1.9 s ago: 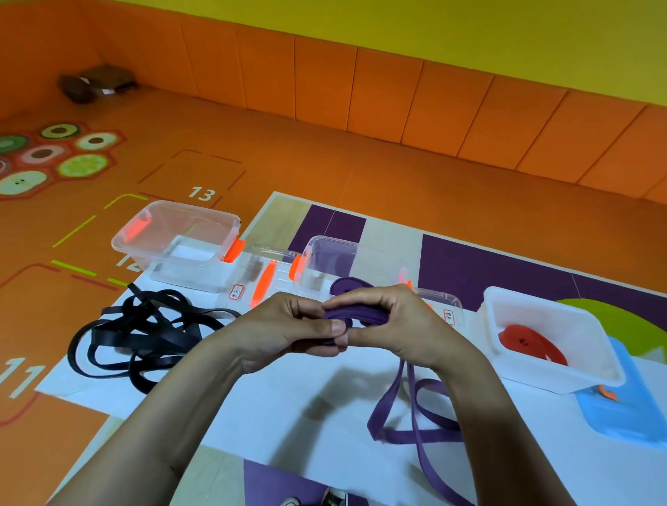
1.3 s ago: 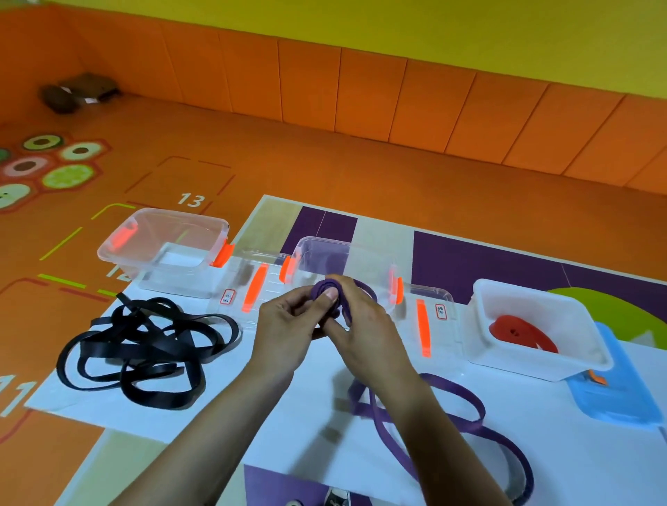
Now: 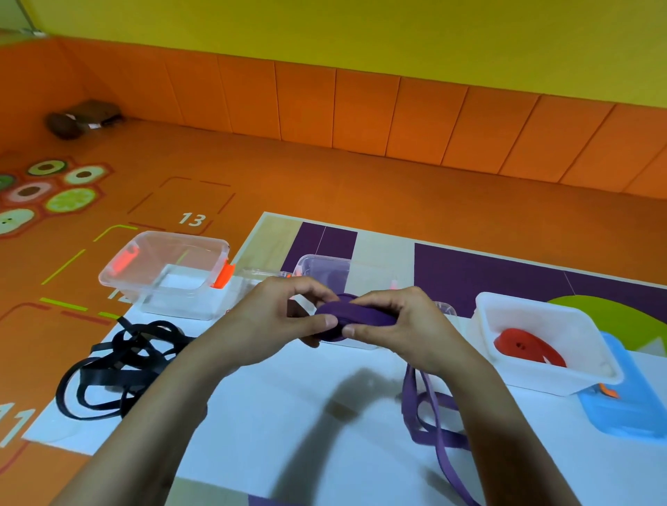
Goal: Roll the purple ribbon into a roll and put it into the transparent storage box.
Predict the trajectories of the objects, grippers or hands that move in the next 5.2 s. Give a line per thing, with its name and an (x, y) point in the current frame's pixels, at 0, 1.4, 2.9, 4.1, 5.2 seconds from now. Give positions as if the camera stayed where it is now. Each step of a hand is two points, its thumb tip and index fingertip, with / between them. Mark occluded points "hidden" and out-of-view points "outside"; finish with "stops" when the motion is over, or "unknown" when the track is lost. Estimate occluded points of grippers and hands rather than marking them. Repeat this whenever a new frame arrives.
purple ribbon: (346, 317) (353, 284) (354, 308) (354, 290) (356, 291)
left hand: (334, 318)/(337, 304) (330, 282)/(341, 269) (344, 304)/(348, 292) (335, 286)/(342, 274) (334, 297)/(337, 294)
right hand: (347, 329)/(342, 316) (367, 292)/(363, 289) (359, 314)/(360, 308) (366, 286)/(359, 278) (376, 278)/(362, 279)

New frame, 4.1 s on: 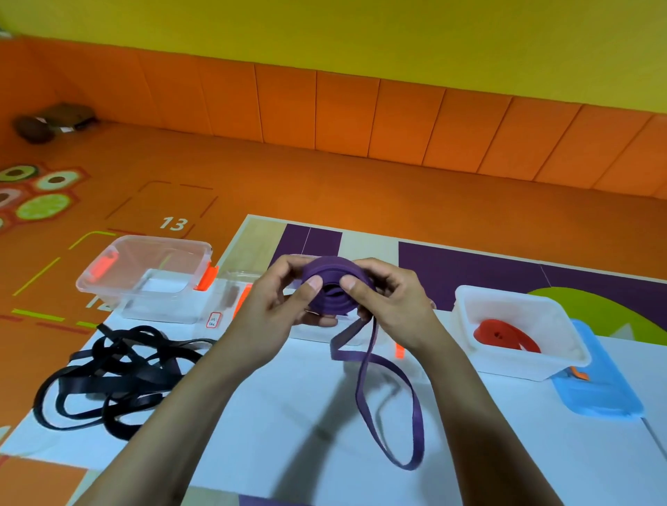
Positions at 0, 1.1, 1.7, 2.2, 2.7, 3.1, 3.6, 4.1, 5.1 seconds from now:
purple ribbon: (333, 285) (336, 286) (335, 285) (333, 304) (339, 267) (320, 294) (341, 267) (315, 299) (320, 305)
left hand: (315, 281)/(322, 270) (315, 292)/(318, 290) (318, 276)/(316, 268) (326, 286)/(328, 279) (318, 265)/(318, 259) (319, 269)/(314, 263) (318, 269)/(322, 267) (317, 283)/(316, 276) (307, 291)/(302, 295)
right hand: (344, 280)/(338, 273) (354, 272)/(342, 274) (355, 286)/(350, 286) (351, 296)/(350, 295) (362, 280)/(355, 288) (346, 289)/(341, 288) (363, 273)/(358, 273) (334, 289)/(335, 290) (339, 288)/(337, 291)

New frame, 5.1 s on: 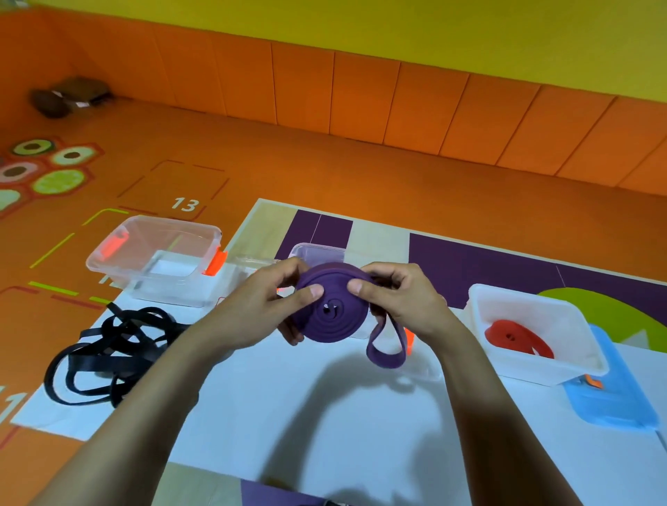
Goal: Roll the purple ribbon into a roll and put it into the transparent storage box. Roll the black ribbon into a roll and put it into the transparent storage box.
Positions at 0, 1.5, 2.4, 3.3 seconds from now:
purple ribbon: (331, 303) (341, 283) (339, 290) (327, 298)
left hand: (318, 286)/(312, 290) (331, 286)/(325, 281) (330, 295)/(328, 294) (211, 382)/(213, 368)
right hand: (351, 285)/(350, 287) (355, 273)/(353, 275) (346, 291)/(350, 278) (238, 361)/(238, 342)

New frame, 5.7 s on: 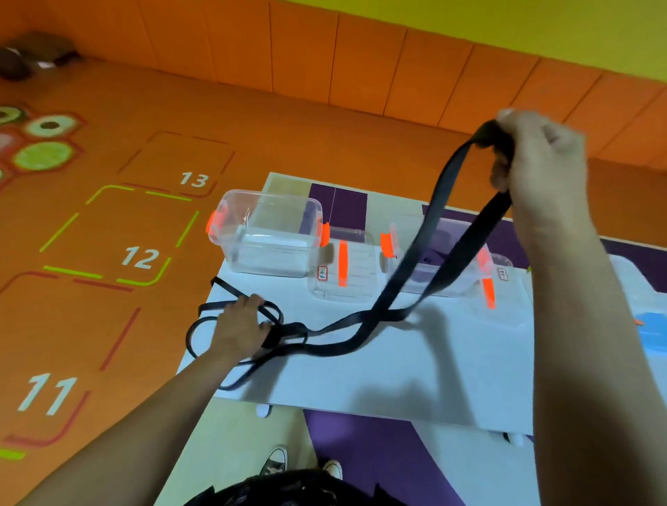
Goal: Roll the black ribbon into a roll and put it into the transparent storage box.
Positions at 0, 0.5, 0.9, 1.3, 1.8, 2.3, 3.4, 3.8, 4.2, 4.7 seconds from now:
wide black ribbon: (417, 261) (392, 260) (375, 227) (347, 198) (366, 268) (395, 284) (343, 239) (343, 238) (344, 250) (339, 230)
left hand: (263, 324)/(261, 302) (409, 259)/(395, 212) (372, 199)/(380, 189) (324, 147)/(332, 140) (308, 197)/(316, 194) (332, 231)/(330, 211) (337, 229)/(344, 213) (326, 222)/(342, 210) (327, 232)/(340, 201) (340, 224)/(342, 222)
right hand: (501, 113)/(483, 135) (388, 200)/(387, 214) (382, 210)/(377, 197) (360, 313)/(359, 309) (474, 291)/(461, 290) (521, 263)/(519, 257) (341, 252)/(337, 234) (332, 238)/(332, 259) (333, 211)/(326, 235) (340, 234)/(326, 190)

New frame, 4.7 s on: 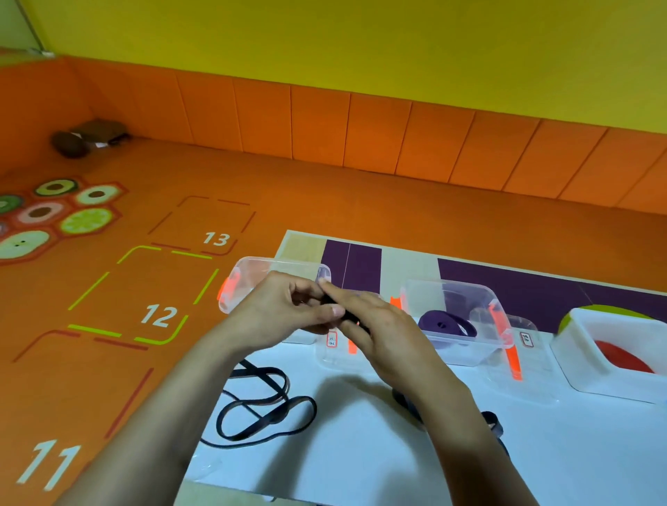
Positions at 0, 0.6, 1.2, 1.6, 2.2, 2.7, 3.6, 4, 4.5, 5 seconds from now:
wide black ribbon: (339, 309) (345, 310) (346, 314) (350, 301) (350, 321) (353, 305) (357, 313) (359, 293) (360, 311) (366, 311)
left hand: (336, 308)/(339, 305) (342, 307)/(345, 306) (358, 311)/(357, 310) (342, 301)/(345, 288) (336, 319)/(336, 302) (359, 307)/(356, 301) (347, 318)/(346, 298) (347, 295)/(345, 277) (356, 315)/(362, 294) (348, 315)/(350, 304)
right hand: (337, 318)/(322, 276) (335, 322)/(328, 273) (341, 328)/(339, 277) (350, 317)/(354, 265) (346, 332)/(340, 282) (342, 322)/(348, 273) (364, 311)/(354, 302) (368, 304)/(367, 284) (355, 328)/(358, 303) (375, 320)/(370, 302)

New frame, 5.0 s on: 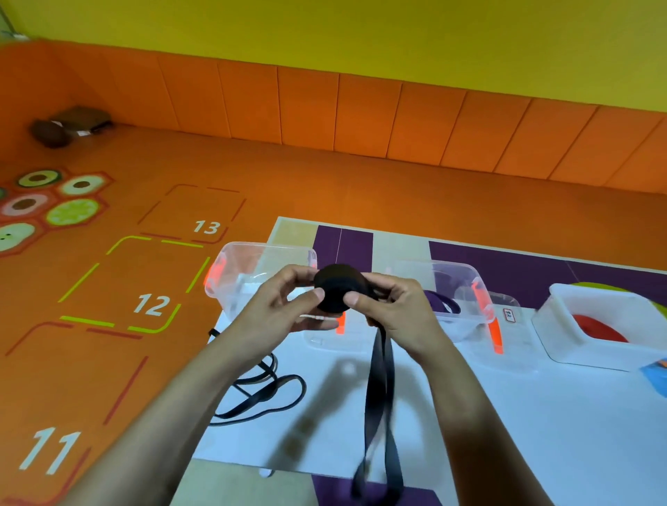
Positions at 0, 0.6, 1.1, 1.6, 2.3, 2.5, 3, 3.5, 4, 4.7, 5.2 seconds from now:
wide black ribbon: (340, 288) (331, 271) (325, 299) (347, 286) (346, 289) (343, 295) (345, 278) (338, 285) (316, 246) (270, 217) (255, 225)
left hand: (322, 293)/(325, 282) (312, 268)/(314, 254) (328, 293)/(335, 282) (328, 285)/(329, 277) (331, 284)/(331, 271) (332, 295)/(331, 279) (335, 270)/(335, 260) (333, 274)/(336, 260) (303, 235)/(301, 224) (255, 203)/(253, 198) (237, 211)/(241, 208)
right hand: (349, 296)/(344, 279) (342, 294)/(336, 281) (339, 309)/(334, 292) (351, 289)/(345, 280) (356, 299)/(349, 278) (353, 305)/(349, 279) (354, 298)/(347, 280) (347, 297)/(346, 280) (358, 359)/(357, 356) (343, 378)/(337, 378) (298, 393)/(297, 390)

